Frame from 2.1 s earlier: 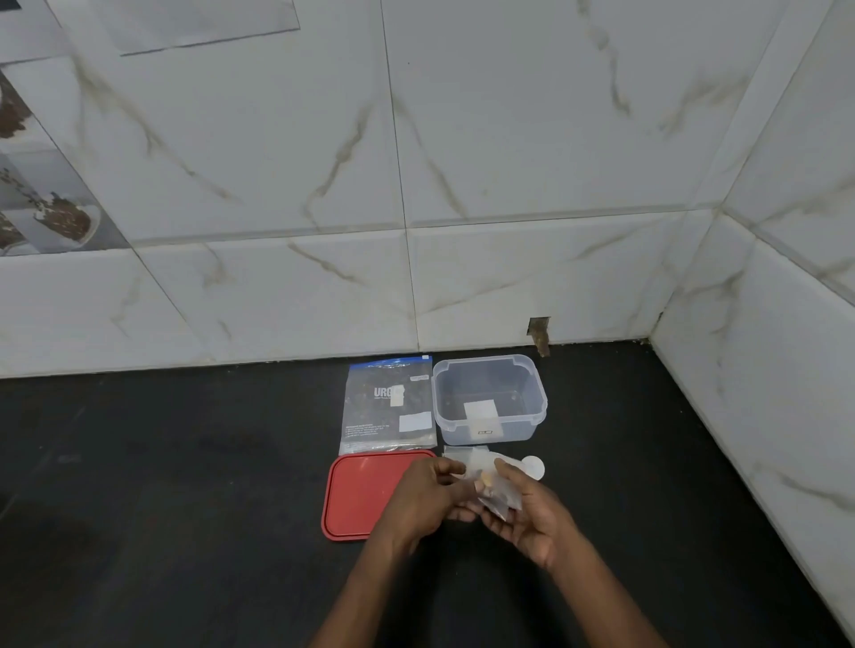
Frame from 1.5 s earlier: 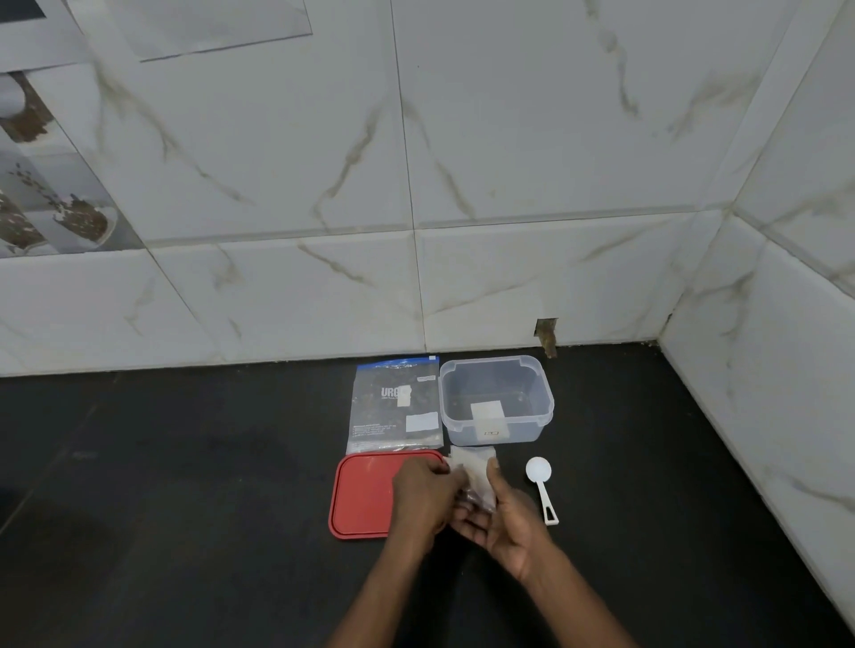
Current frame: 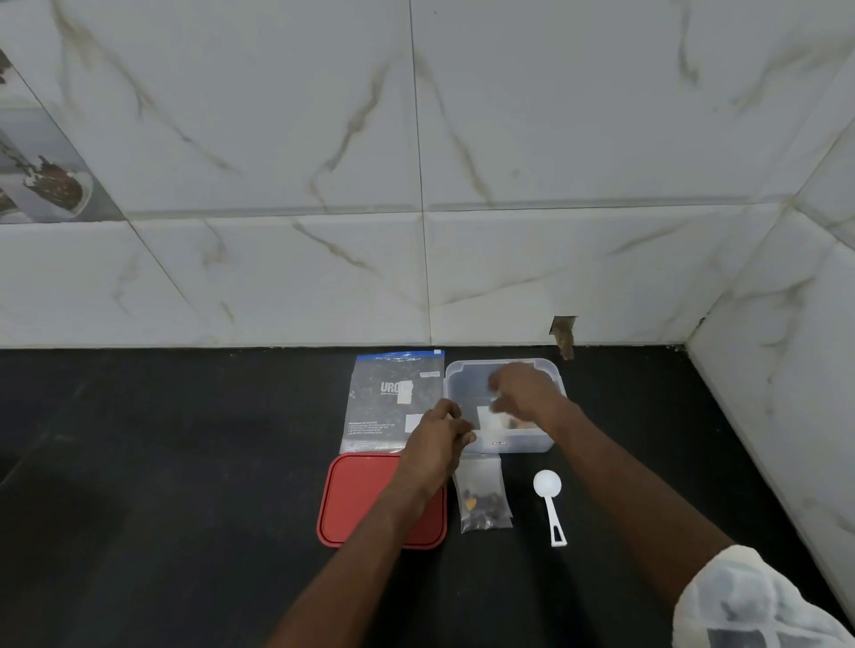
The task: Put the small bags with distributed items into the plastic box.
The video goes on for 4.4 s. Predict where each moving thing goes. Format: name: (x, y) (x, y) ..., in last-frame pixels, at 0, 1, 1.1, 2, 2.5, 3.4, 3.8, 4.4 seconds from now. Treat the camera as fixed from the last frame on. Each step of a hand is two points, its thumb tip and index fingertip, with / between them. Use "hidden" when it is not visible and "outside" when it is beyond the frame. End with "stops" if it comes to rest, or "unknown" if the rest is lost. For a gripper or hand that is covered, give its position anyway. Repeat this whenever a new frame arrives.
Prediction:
small clear bag with orange and dark items: (481, 493) (472, 487) (474, 490) (477, 474) (479, 482) (490, 396) (471, 405) (467, 413)
left hand: (462, 431)/(454, 419) (467, 521)/(477, 521) (462, 524)/(475, 522) (465, 474)/(467, 472) (468, 480)/(469, 482) (441, 447)/(447, 417) (446, 447)/(453, 411) (448, 447)/(458, 412)
right hand: (495, 410)/(493, 395) (479, 495)/(490, 487) (481, 506)/(484, 493) (490, 472)/(486, 464) (488, 445)/(501, 468) (508, 393)/(510, 397) (483, 409)/(491, 391) (471, 419)/(468, 398)

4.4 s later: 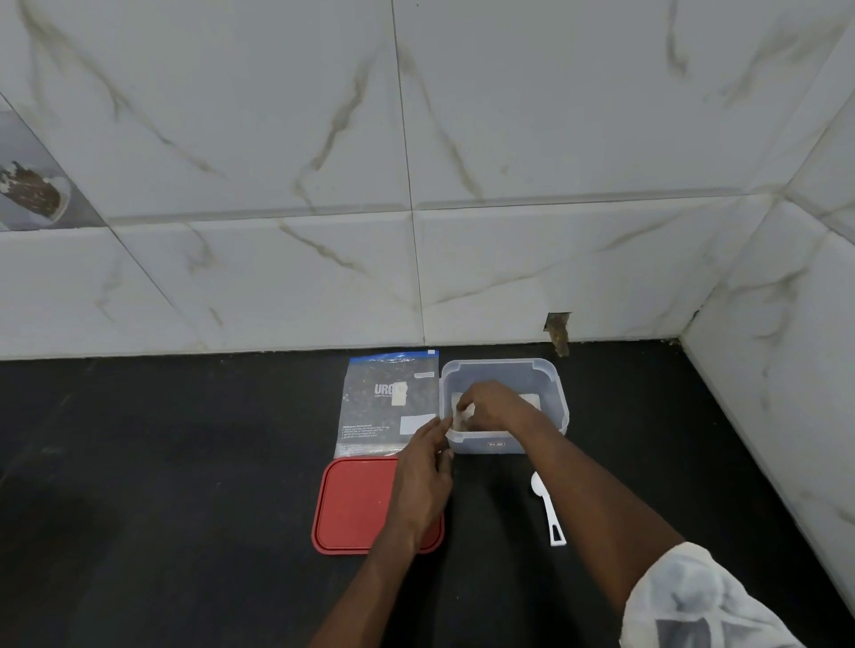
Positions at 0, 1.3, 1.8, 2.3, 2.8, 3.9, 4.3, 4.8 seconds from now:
red plastic lid: (378, 505) (442, 352) (503, 391) stops
white measuring spoon: (548, 505) (548, 505) (548, 505) (548, 505) (548, 505) (548, 505) (554, 496) (537, 387)
left hand: (444, 450)/(453, 414) (345, 335)/(373, 359) (440, 404)/(451, 404) (447, 393)/(438, 386) (473, 376)/(455, 348) (477, 398)/(459, 372) (480, 419)/(465, 400) (481, 419)/(461, 399)
right hand: (466, 420)/(464, 399) (529, 336)/(510, 344) (569, 396)/(562, 392) (570, 395)/(562, 387) (526, 383)/(537, 348) (562, 436)/(564, 447) (564, 495)/(559, 485) (545, 384)/(545, 393)

